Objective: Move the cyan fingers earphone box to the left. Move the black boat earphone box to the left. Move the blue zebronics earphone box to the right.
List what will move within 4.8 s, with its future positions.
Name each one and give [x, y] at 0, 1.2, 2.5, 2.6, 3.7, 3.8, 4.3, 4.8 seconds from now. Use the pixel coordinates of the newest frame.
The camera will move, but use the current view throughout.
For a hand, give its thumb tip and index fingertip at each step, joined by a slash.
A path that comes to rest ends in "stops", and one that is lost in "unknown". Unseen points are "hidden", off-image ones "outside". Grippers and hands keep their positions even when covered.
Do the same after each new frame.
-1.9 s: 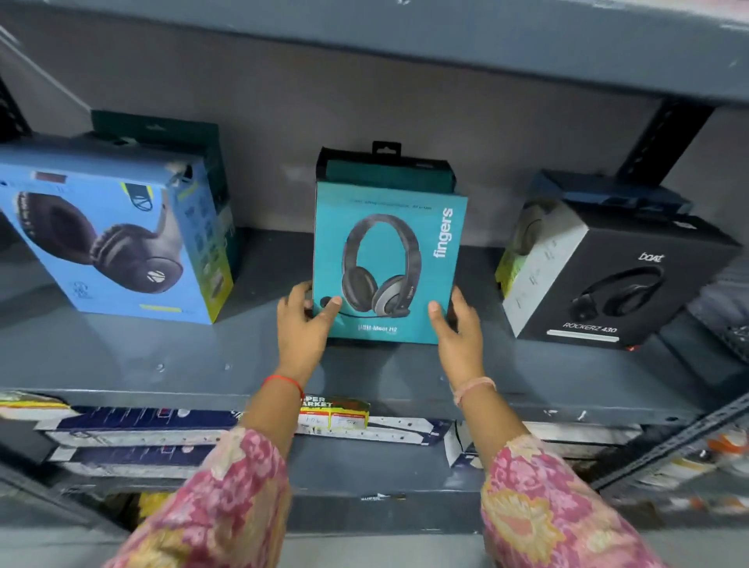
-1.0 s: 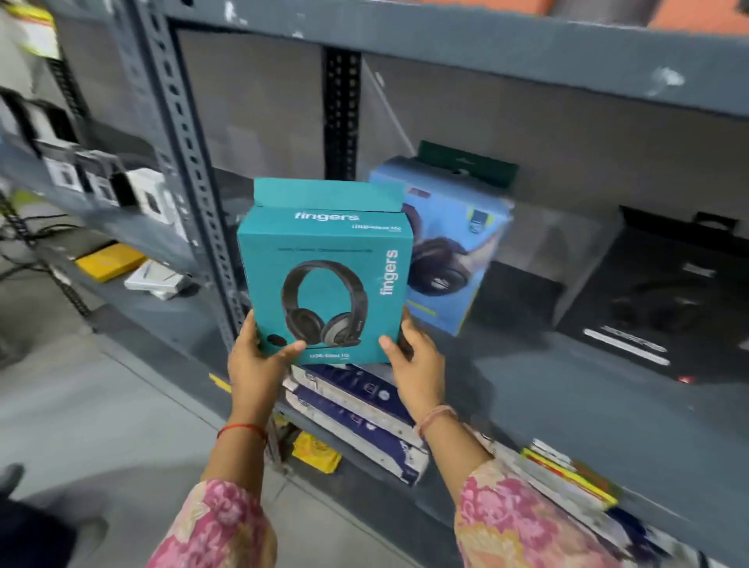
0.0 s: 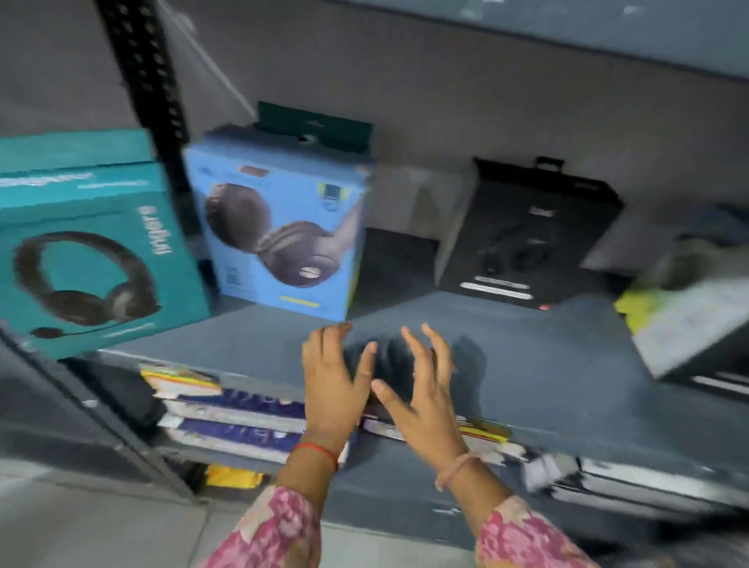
black boAt headphone box: [702, 322] outside [522, 276] stops
blue Zebronics headphone box: [279, 228] [279, 228] [299, 229] [310, 235] [550, 369] [608, 364] [723, 332] [729, 339]
left hand: [374, 344]/[353, 331] [676, 347]/[642, 316] [283, 321]/[252, 304] [285, 315]/[236, 301] [600, 512]/[546, 452] [660, 499]/[606, 428] [731, 404]/[690, 328] [671, 401]/[632, 368]
right hand: [376, 380]/[398, 329] outside [320, 305]/[363, 249] [328, 308]/[367, 254] [716, 518]/[681, 449] outside/[732, 444] outside [727, 432]/outside

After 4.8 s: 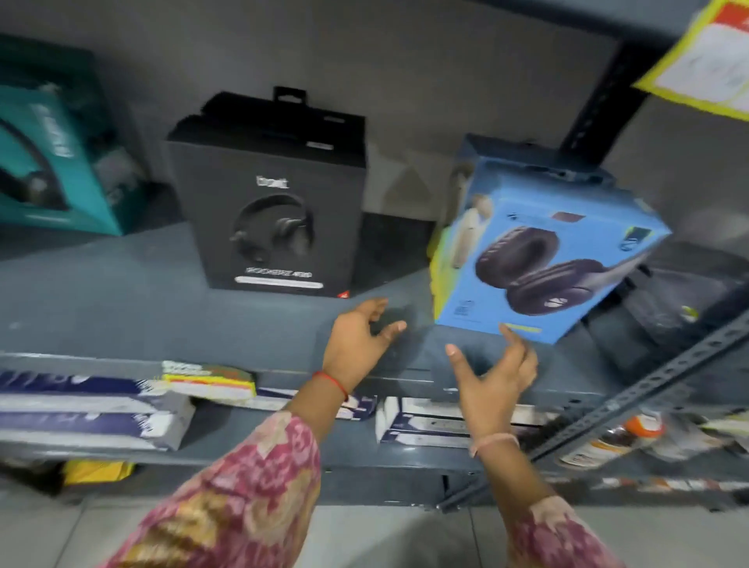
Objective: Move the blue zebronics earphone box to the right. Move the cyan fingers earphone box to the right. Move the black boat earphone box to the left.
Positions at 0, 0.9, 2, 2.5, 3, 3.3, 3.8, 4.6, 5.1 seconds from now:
cyan Fingers headphone box: hidden outside [86, 192] [16, 213] outside outside stops
black boAt headphone box: [272, 217] [272, 217] [272, 217] [272, 217] [272, 217] [272, 217] [290, 214] [262, 251] [242, 254]
cyan Fingers headphone box: [58, 146] [58, 146] [39, 58] outside outside [0, 106] stops
black boAt headphone box: [287, 119] [287, 119] [287, 119] [287, 119] [287, 119] [287, 119] [295, 124] [274, 140] [271, 147]
left hand: [404, 326]/[385, 301] outside outside outside outside outside [228, 281]/[211, 216] [198, 326]/[198, 284] [260, 393]/[248, 383]
right hand: [445, 348]/[494, 327] outside [30, 252]/[133, 185] outside/[49, 255] outside/[80, 231] [50, 329]/[121, 263] [302, 292]/[364, 235] [289, 330]/[315, 286] [406, 367]/[447, 332]

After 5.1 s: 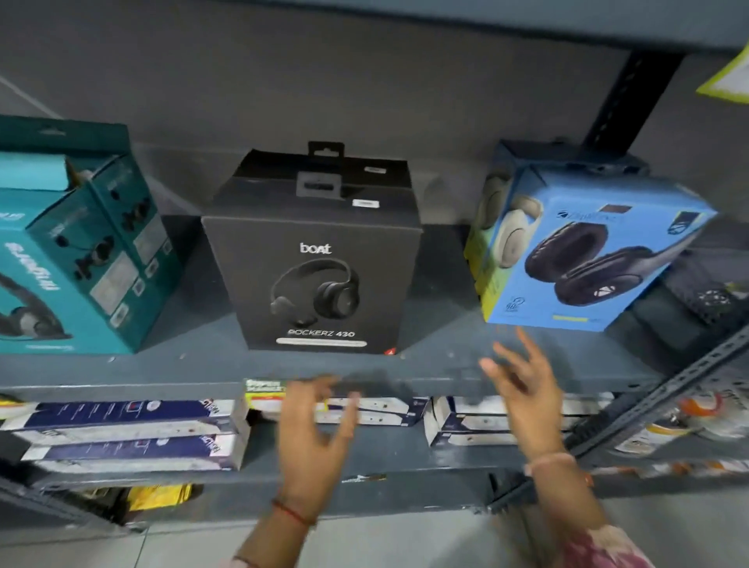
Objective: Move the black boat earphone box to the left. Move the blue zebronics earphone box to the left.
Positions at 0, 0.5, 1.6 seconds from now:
blue Zebronics headphone box: [585, 252] [545, 254] [552, 272]
blue Zebronics headphone box: [532, 173] [554, 155] [569, 170]
left hand: [356, 397]/[341, 389] [529, 312]/[470, 253] [545, 344]/[503, 280]
right hand: [478, 364]/[513, 327] [607, 296]/[590, 272] [615, 330]/[609, 300]

